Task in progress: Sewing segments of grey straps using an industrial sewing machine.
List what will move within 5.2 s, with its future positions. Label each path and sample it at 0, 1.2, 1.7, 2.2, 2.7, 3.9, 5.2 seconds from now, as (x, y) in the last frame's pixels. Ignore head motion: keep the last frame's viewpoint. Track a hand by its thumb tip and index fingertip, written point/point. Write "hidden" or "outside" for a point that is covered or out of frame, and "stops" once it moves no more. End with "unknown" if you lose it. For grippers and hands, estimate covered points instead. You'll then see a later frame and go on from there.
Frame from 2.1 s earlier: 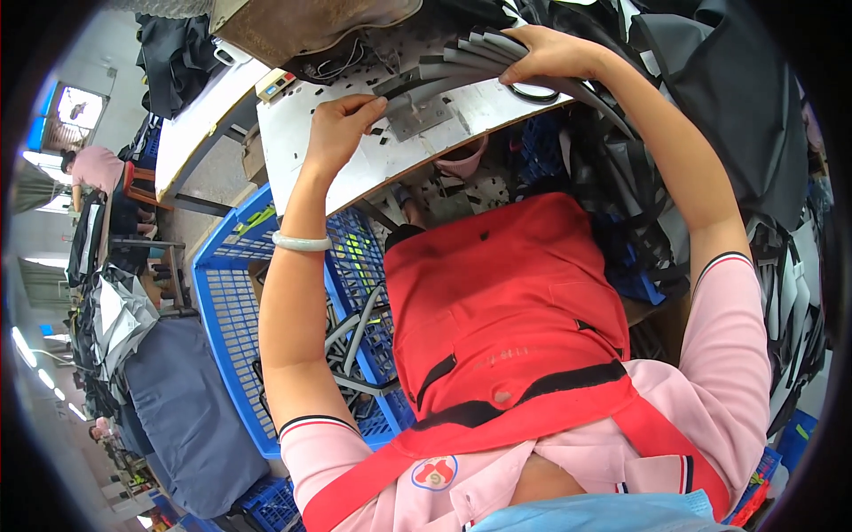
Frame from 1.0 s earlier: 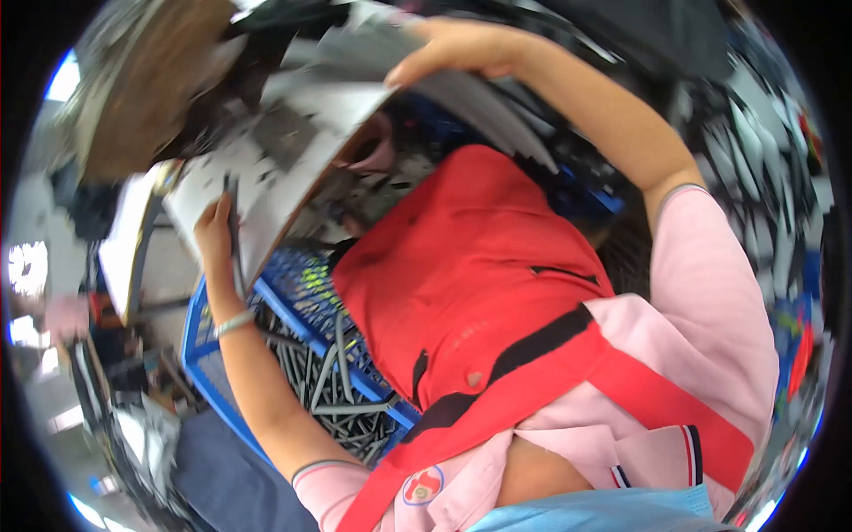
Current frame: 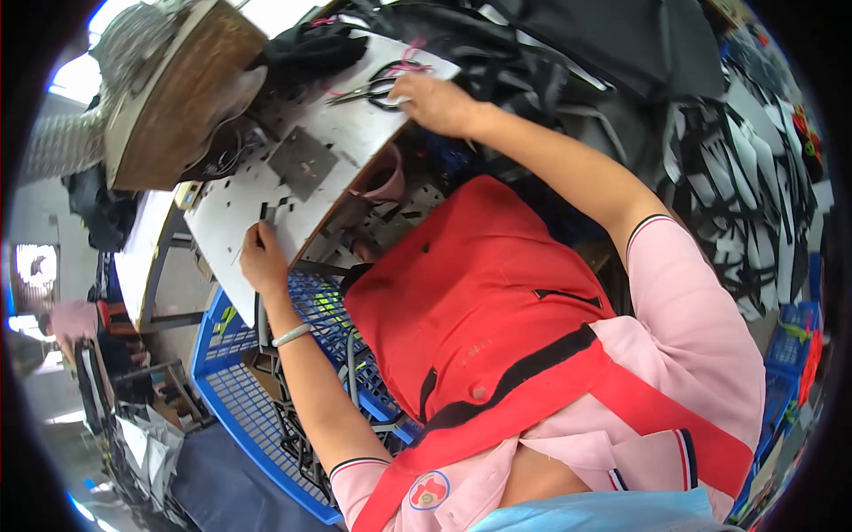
black-handled scissors: (374, 90) (345, 234) (339, 220) (341, 227) (358, 93) (314, 121) (314, 121)
grey strap with black joints: (261, 259) (320, 242) (322, 233) (324, 232) (232, 271) (331, 227) (279, 154)
bundle of grey straps: hidden hidden hidden hidden hidden (392, 115) (335, 81)
left hand: (263, 222)/(264, 223) (321, 238)/(320, 227) (314, 230)/(314, 217) (315, 230)/(316, 218) (256, 182)/(256, 175) (327, 226)/(341, 233) (266, 161)/(273, 164)
right hand: (407, 108)/(397, 101) (389, 254)/(388, 215) (393, 233)/(392, 208) (394, 238)/(398, 209) (387, 97)/(387, 76) (373, 163)/(360, 153) (314, 124)/(297, 108)

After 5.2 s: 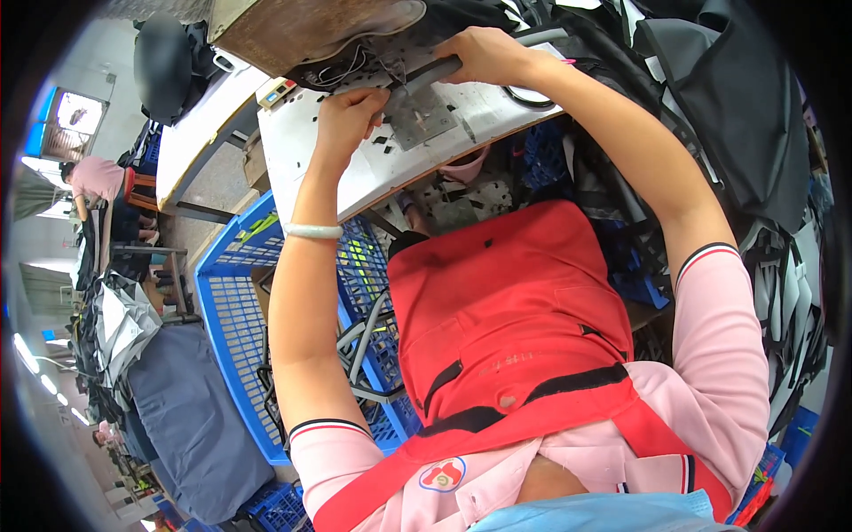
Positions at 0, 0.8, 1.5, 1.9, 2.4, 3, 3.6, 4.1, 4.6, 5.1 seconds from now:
grey strap with black joints: (399, 93) (395, 210) (383, 138) (378, 120) (374, 103) (383, 215) (400, 106) (386, 88) (452, 156) (415, 148)
bundle of grey straps: (486, 51) (465, 156) (516, 85) (495, 67) (486, 52) (485, 129) (504, 64) (494, 48) (471, 185) (518, 97)
left hand: (386, 94)/(389, 99) (423, 127)/(418, 132) (403, 136)/(400, 146) (378, 112)/(378, 120) (366, 97)/(371, 106) (411, 148)/(418, 160) (396, 108)/(392, 116) (383, 91)/(388, 98) (464, 119)/(459, 121) (415, 152)/(413, 153)
right hand: (448, 81)/(435, 57) (438, 196)/(431, 189) (478, 120)/(481, 95) (455, 97)/(452, 68) (447, 74)/(441, 47) (460, 166)/(444, 139) (471, 93)/(463, 48) (460, 76)/(448, 29) (426, 220)/(411, 213) (491, 133)/(476, 86)

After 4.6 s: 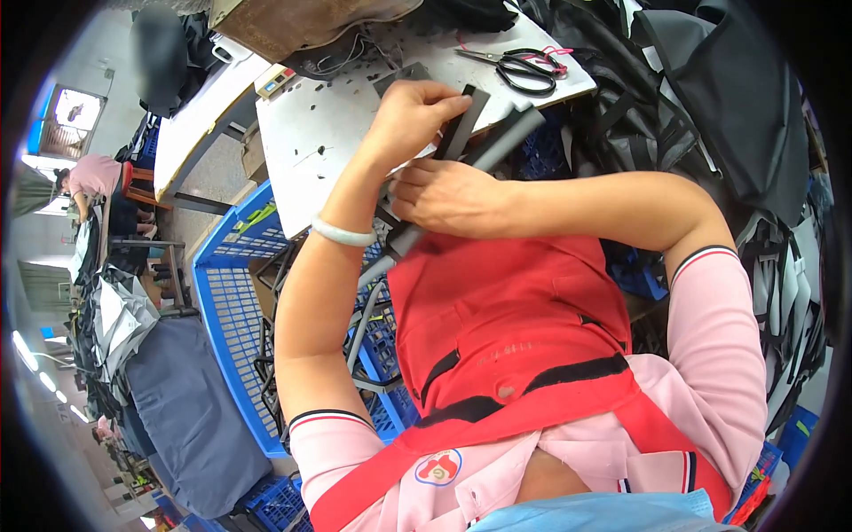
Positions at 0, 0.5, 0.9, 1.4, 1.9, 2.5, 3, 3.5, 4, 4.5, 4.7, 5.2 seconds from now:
grey strap with black joints: (450, 141) (413, 133) (403, 92) (392, 75) (451, 136) (404, 105) (397, 78) (356, 150) (381, 218) (404, 107) (404, 91) (389, 78)
bundle of grey straps: (469, 170) (516, 84) (505, 56) (498, 42) (471, 166) (530, 65) (526, 50) (504, 78) (494, 115) (533, 71) (534, 65) (529, 56)
left hand: (462, 104)/(456, 107) (412, 137)/(410, 139) (396, 96)/(393, 100) (382, 77)/(386, 79) (452, 108)/(454, 115) (402, 107)/(399, 110) (392, 84)/(391, 89) (377, 96)/(377, 100) (412, 156)/(413, 168) (400, 107)/(400, 110) (400, 95)/(400, 99) (388, 80)/(392, 83)
right hand: (423, 205)/(408, 198) (489, 119)/(474, 73) (473, 86)/(465, 34) (461, 64)/(455, 20) (434, 201)/(421, 193) (500, 87)/(480, 49) (485, 65)/(470, 34) (484, 106)/(466, 73) (493, 145)/(474, 119) (503, 88)/(495, 59) (498, 79)/(491, 54) (484, 63)/(482, 42)

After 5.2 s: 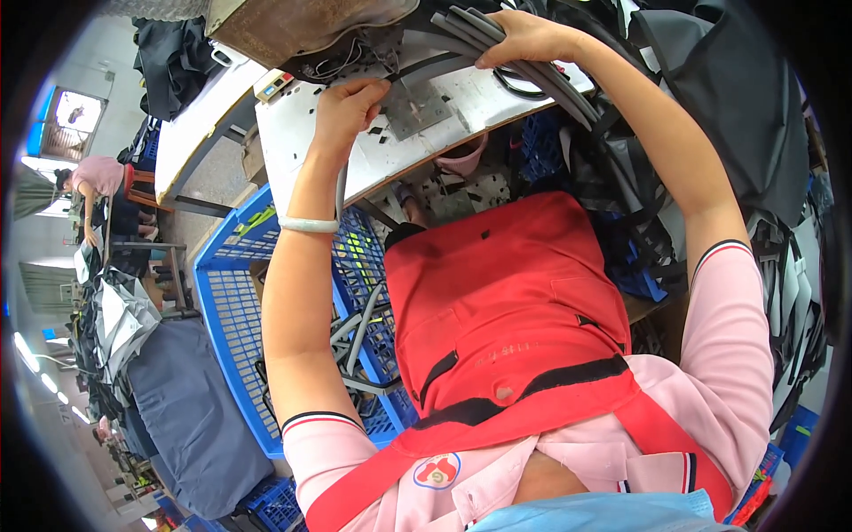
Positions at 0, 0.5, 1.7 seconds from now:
grey strap with black joints: (386, 82) (340, 169) (442, 282)
bundle of grey straps: (526, 59) (545, 109) hidden
left hand: (386, 85)/(390, 87) (350, 116)/(355, 124) (551, 255)/(551, 250)
right hand: (480, 66)/(479, 45) (518, 109)/(511, 78) (496, 282)/(493, 280)

